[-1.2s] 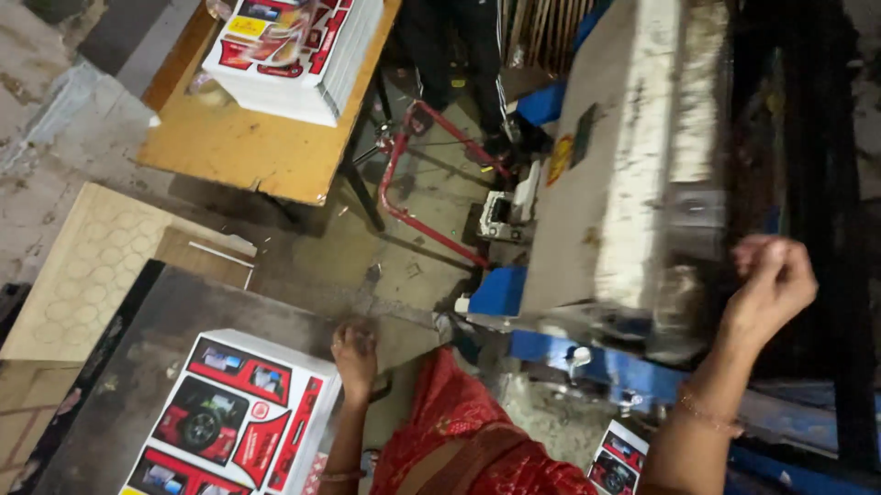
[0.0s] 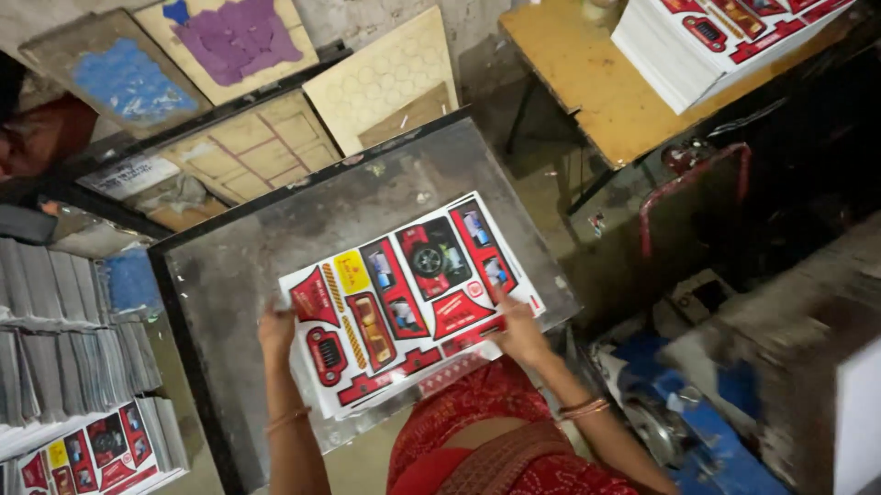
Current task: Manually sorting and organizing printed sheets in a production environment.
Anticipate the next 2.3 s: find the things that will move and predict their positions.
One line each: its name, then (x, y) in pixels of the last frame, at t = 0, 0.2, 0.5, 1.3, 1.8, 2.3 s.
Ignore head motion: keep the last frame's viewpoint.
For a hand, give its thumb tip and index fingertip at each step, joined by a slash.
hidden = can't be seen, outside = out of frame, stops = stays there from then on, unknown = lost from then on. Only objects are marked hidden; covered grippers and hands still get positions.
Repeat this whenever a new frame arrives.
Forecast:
red toy-car sticker sheet: (402, 302) (395, 301) (400, 307) (495, 307) (495, 307) hidden
red toy-car sticker sheet: hidden hidden hidden hidden (729, 291) (399, 286)
left hand: (295, 306)/(278, 297) (302, 284)/(301, 271) (297, 280)/(303, 275) (603, 306)/(608, 290) (629, 312)/(627, 296) (308, 306)/(302, 302)
right hand: (489, 337)/(497, 284) (523, 334)/(530, 275) (517, 333)/(534, 286) outside (636, 335)/(669, 308) (484, 336)/(482, 314)

